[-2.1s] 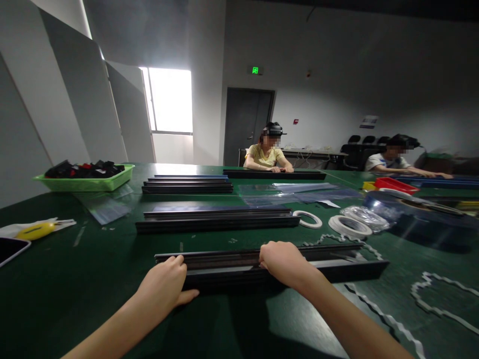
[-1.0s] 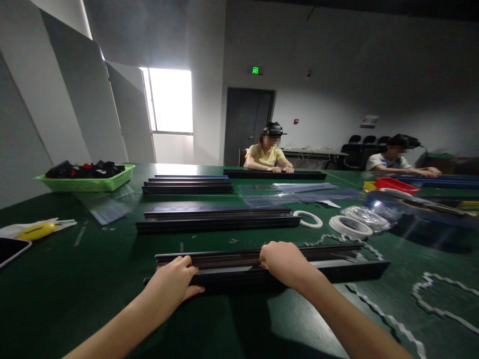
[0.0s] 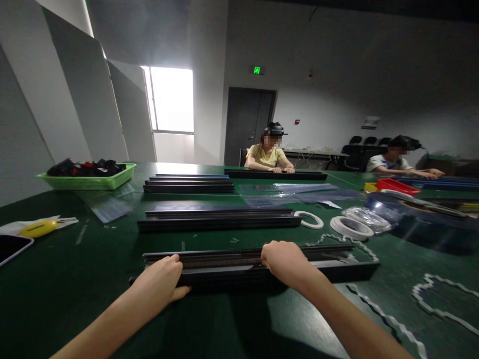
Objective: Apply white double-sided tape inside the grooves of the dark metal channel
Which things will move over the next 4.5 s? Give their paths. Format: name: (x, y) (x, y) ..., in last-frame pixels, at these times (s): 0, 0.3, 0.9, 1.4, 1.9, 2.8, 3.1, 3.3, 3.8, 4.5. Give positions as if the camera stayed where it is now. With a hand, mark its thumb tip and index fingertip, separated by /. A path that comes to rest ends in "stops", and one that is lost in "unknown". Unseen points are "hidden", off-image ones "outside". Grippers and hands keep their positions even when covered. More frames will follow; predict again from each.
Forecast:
left hand: (190, 286)/(184, 279) (191, 285)/(184, 274) (191, 287)/(192, 268) (191, 284)/(184, 273) (192, 284)/(183, 276) (193, 285)/(187, 275) (196, 286)/(196, 276) (204, 284)/(195, 273) (199, 283)/(187, 274) (201, 283)/(201, 275)

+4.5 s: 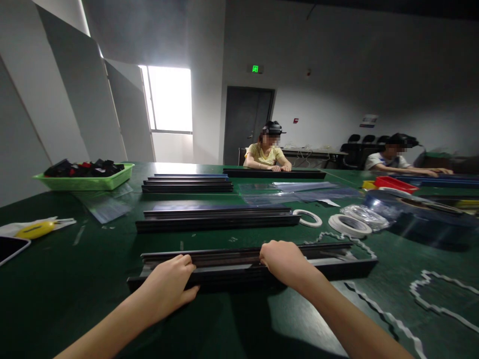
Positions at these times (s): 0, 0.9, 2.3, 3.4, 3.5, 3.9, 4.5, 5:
left hand: (198, 283)/(199, 274) (197, 282)/(192, 273) (194, 283)/(190, 268) (196, 280)/(181, 274) (195, 281)/(183, 273) (202, 283)/(197, 273) (194, 282)/(191, 278) (190, 283)/(180, 276)

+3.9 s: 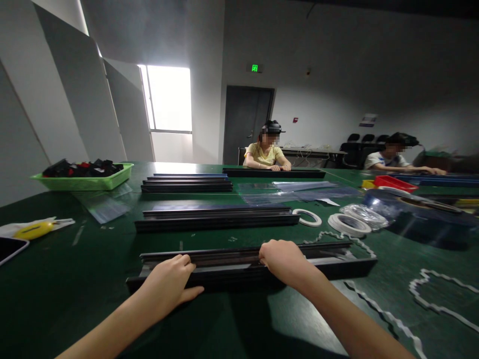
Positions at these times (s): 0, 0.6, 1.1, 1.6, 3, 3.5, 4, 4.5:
long dark metal channel: (253, 269) (248, 269) (246, 270) (247, 269) (246, 269) (247, 269) (242, 271) (236, 270)
left hand: (202, 283)/(196, 272) (194, 281)/(191, 278) (190, 282)/(180, 276) (191, 287)/(190, 266) (193, 285)/(189, 268) (203, 281)/(203, 272) (195, 280)/(191, 283) (192, 283)/(180, 276)
right hand: (269, 259)/(267, 262) (272, 255)/(268, 259) (275, 256)/(270, 259) (275, 255)/(270, 258) (275, 256)/(270, 257) (276, 256)/(270, 259) (273, 257)/(270, 260) (244, 256)/(265, 263)

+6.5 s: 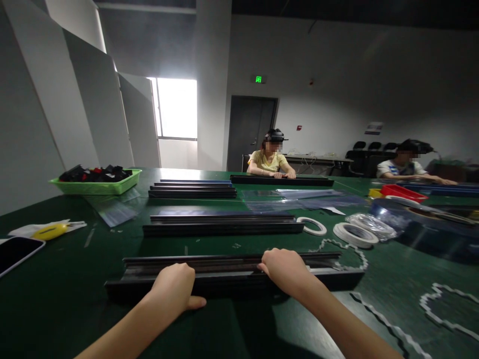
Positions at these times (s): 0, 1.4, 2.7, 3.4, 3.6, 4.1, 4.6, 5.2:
left hand: (203, 298)/(188, 288) (198, 307)/(191, 280) (202, 303)/(193, 285) (204, 300)/(195, 281) (205, 300)/(194, 282) (205, 301)/(202, 276) (206, 299)/(198, 280) (211, 296)/(208, 276)

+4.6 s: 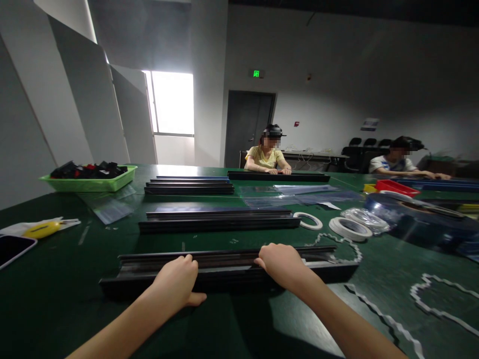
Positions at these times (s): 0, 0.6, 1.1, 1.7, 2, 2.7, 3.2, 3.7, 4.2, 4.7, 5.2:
long dark metal channel: (237, 272) (236, 272) (237, 272) (237, 273) (226, 275) stops
left hand: (203, 294)/(195, 275) (208, 291)/(205, 271) (214, 285)/(211, 274) (213, 282)/(209, 281) (201, 286)/(199, 283) (198, 289)/(191, 282) (199, 290)/(194, 279) (199, 292)/(200, 274) (202, 290)/(194, 280) (204, 290)/(195, 280) (208, 291)/(205, 270)
right hand: (258, 259)/(264, 261) (258, 260)/(264, 261) (258, 259)/(265, 261) (258, 259)/(265, 261) (250, 261)/(258, 265) (246, 261)/(256, 266) stops

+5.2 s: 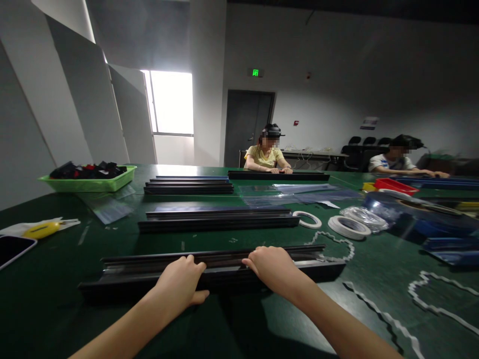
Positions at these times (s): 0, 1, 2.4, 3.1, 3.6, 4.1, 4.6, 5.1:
long dark metal channel: (224, 272) (224, 272) (209, 275) stops
left hand: (207, 289)/(204, 269) (210, 286)/(202, 274) (193, 289)/(191, 284) (192, 288)/(188, 287) (192, 287)/(188, 286) (194, 288)/(190, 288) (193, 288)/(191, 282) (194, 289)/(190, 280)
right hand: (244, 259)/(255, 265) (244, 259)/(255, 265) (242, 260)/(256, 266) (252, 262)/(250, 267) (257, 264)/(245, 260) (258, 263)/(252, 266) (260, 265)/(255, 268) (256, 259)/(262, 268)

